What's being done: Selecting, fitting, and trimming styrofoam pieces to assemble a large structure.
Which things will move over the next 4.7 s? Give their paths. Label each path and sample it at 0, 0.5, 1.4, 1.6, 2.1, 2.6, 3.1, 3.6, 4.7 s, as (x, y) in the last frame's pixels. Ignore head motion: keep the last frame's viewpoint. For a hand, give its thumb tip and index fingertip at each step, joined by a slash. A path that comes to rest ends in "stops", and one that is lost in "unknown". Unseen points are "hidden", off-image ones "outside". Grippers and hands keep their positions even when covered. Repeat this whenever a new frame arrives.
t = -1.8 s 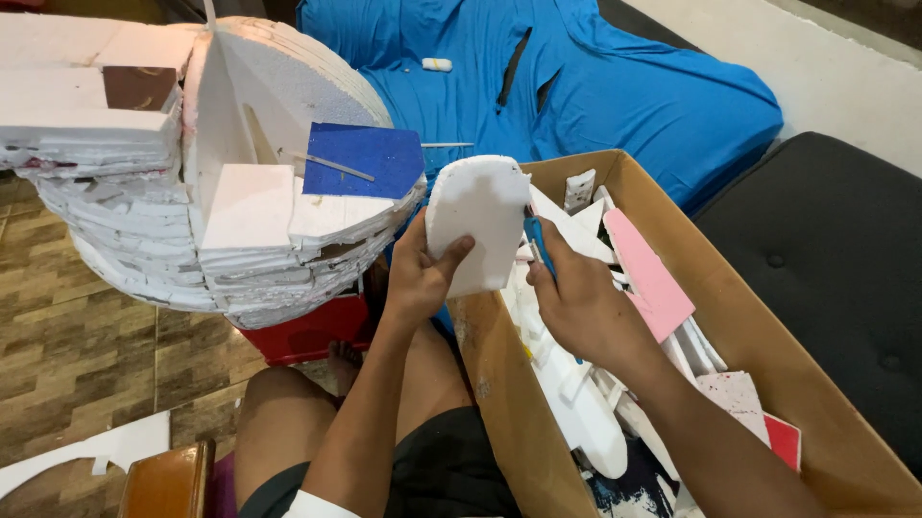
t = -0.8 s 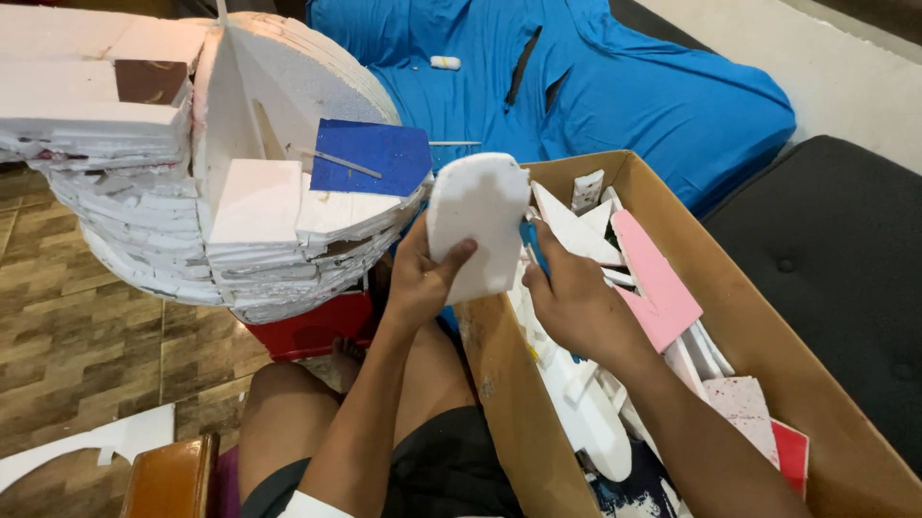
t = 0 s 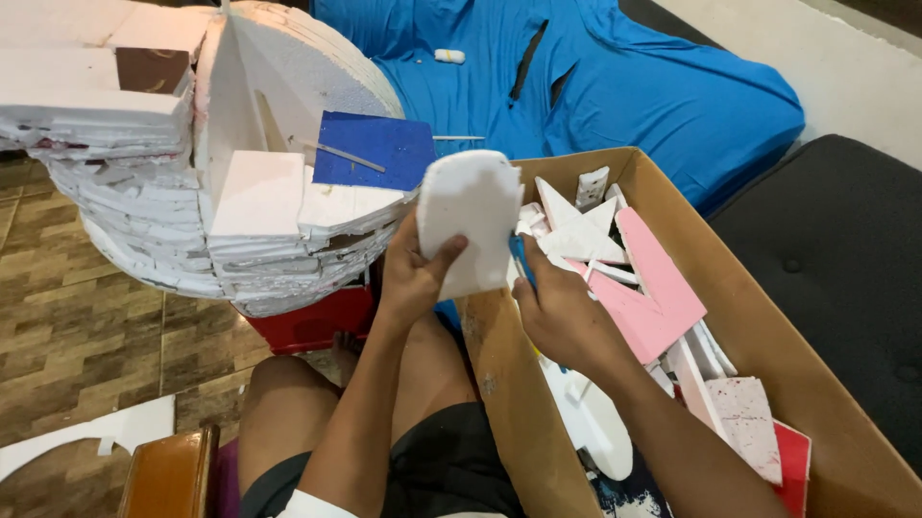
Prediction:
white foam piece with rounded end: (470, 220) (452, 211) (447, 195) (455, 195) (451, 185) (500, 173) (314, 184) (263, 206) (252, 198)
blue utility knife: (523, 262) (509, 268) (514, 275) (518, 270) (530, 277) (560, 275) (568, 263) (541, 278) (518, 283)
left hand: (474, 240)/(461, 214) (456, 229)/(438, 198) (453, 214)/(440, 195) (459, 212)/(447, 194) (460, 208)/(445, 188) (496, 187)/(482, 167) (329, 194)/(272, 178) (255, 197)/(184, 186) (288, 242)/(278, 219)
right hand: (527, 282)/(534, 246) (511, 285)/(515, 249) (520, 294)/(521, 255) (522, 289)/(526, 250) (533, 300)/(538, 259) (557, 291)/(564, 256) (569, 281)/(574, 249) (539, 296)/(541, 266) (517, 299)/(513, 252)

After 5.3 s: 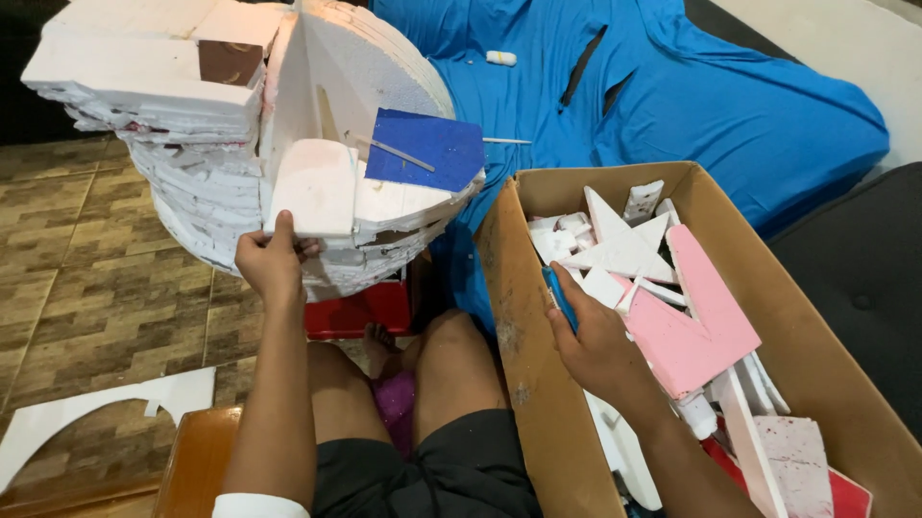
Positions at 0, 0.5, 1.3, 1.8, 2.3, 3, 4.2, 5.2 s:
white foam piece with rounded end: (316, 189) (314, 184) (313, 186) (313, 184) (313, 182) (310, 180) (386, 275) (410, 242)
blue utility knife: (559, 295) (550, 302) (542, 305) (540, 308) (534, 312) (530, 308) (458, 274) (468, 244)
left hand: (282, 218)/(277, 235) (274, 209)/(271, 238) (338, 235)/(332, 202) (337, 233)/(332, 200) (341, 233)/(333, 201) (315, 211)/(262, 214) (394, 279)/(387, 281) (411, 252)/(407, 245)
right hand: (560, 315)/(554, 270) (553, 324)/(545, 276) (544, 328)/(537, 282) (542, 328)/(534, 283) (535, 330)/(528, 283) (528, 325)/(520, 275) (466, 294)/(464, 243) (480, 261)/(472, 237)

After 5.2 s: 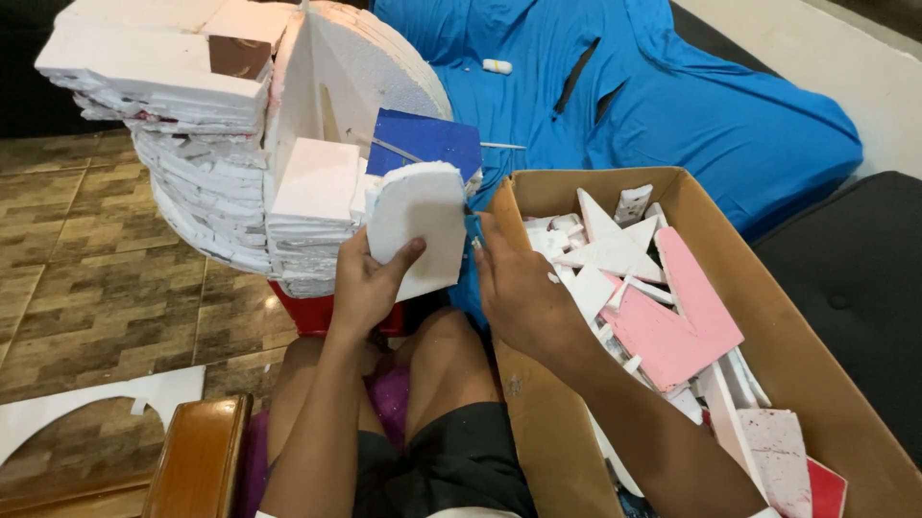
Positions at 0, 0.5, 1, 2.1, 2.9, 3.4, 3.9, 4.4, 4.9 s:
white foam piece with rounded end: (418, 230) (433, 227) (425, 221) (448, 191) (454, 182) (456, 174) (470, 174) (551, 162) (604, 153)
blue utility knife: (474, 233) (483, 231) (477, 240) (497, 241) (496, 246) (502, 243) (513, 245) (577, 254) (567, 265)
left hand: (419, 240)/(415, 234) (434, 236)/(430, 228) (430, 234)/(425, 224) (457, 201)/(447, 203) (461, 195)/(449, 202) (462, 187)/(448, 187) (479, 186)/(461, 186) (563, 174)/(536, 178) (612, 183)/(585, 177)
right hand: (486, 248)/(477, 227) (494, 250)/(487, 226) (485, 257)/(478, 233) (508, 255)/(508, 229) (503, 256)/(502, 239) (509, 259)/(508, 237) (520, 267)/(525, 238) (582, 276)/(590, 238) (580, 309)/(590, 287)

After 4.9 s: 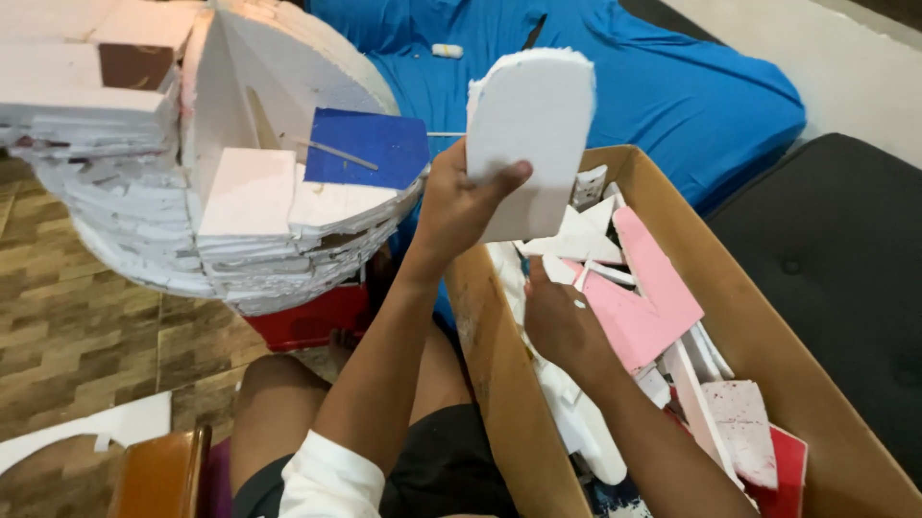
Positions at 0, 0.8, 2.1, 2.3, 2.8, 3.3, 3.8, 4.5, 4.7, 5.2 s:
white foam piece with rounded end: (529, 142) (247, 191) (250, 188) stops
blue utility knife: (506, 260) (486, 275) (427, 327) (425, 328) (421, 329) (428, 330) (487, 289) (525, 252) (552, 261) (574, 292)
left hand: (539, 173)/(513, 169) (239, 184)/(203, 174) (295, 231)/(272, 192) (296, 230)/(271, 191) (299, 230)/(266, 199) (302, 234)/(268, 203) (303, 240)/(269, 203) (322, 242)/(271, 203) stops
right hand: (535, 299)/(544, 276) (505, 288)/(497, 256) (447, 338)/(436, 308) (447, 339)/(434, 310) (446, 344)/(431, 310) (460, 350)/(443, 315) (521, 304)/(521, 274) (566, 263)/(572, 240) (574, 291)/(595, 261) (582, 319)/(605, 294)

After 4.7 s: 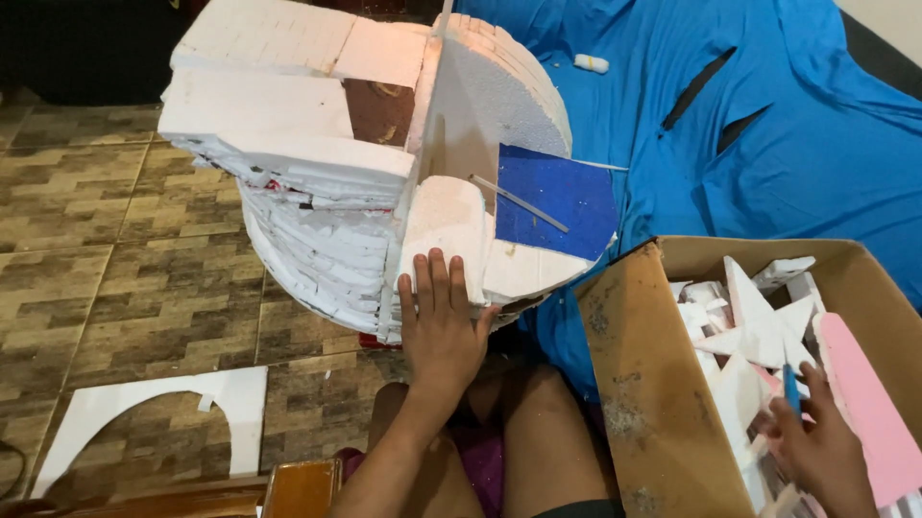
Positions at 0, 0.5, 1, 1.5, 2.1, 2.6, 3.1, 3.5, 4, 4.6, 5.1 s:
blue utility knife: (791, 393) (781, 413) (815, 418) (810, 415) (806, 419) (806, 419) (806, 419) (806, 419) hidden hidden hidden
translucent glue stick: (519, 203) (519, 203) (519, 203) (519, 203) (519, 203) (519, 203) (505, 211) (516, 177) outside outside outside
left hand: (495, 305)/(451, 258) (495, 303)/(451, 256) (493, 305)/(452, 257) (459, 307)/(451, 261) (473, 314)/(446, 269) (490, 295)/(453, 276) (490, 277)/(442, 271) (488, 280)/(438, 268) stops
right hand: (774, 406)/(799, 371) (756, 425)/(786, 400) (783, 420)/(809, 425) (791, 427)/(813, 416) (755, 337)/(777, 300) (564, 130)/(560, 119) (534, 233)/(536, 231) (532, 200)/(533, 204) (551, 10)/(559, 3) outside outside

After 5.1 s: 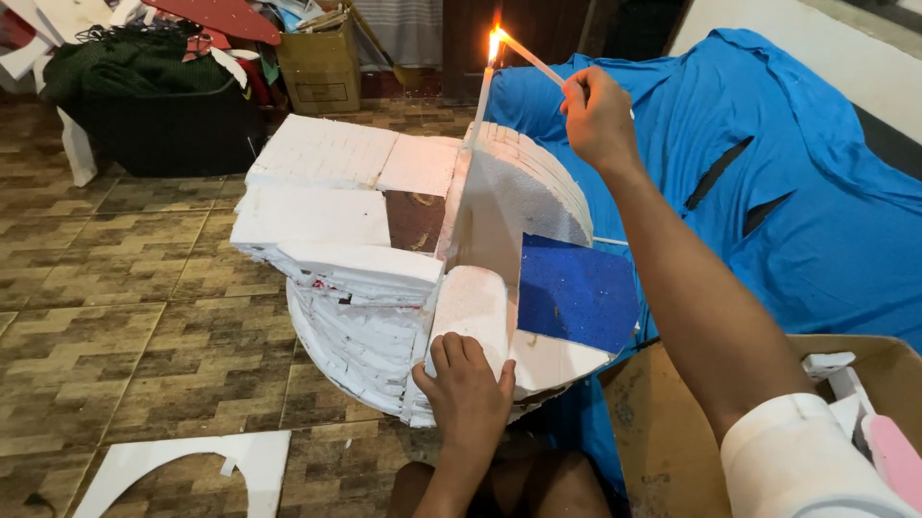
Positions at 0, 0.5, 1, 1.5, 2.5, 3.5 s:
translucent glue stick: (536, 62) (533, 70) (537, 71) (532, 74) (530, 73) (597, 132)
right hand: (568, 82)/(564, 93) (566, 89)/(565, 96) (569, 91)/(559, 108) (563, 92)/(553, 111) (563, 94)/(554, 111) (619, 164)/(627, 161)

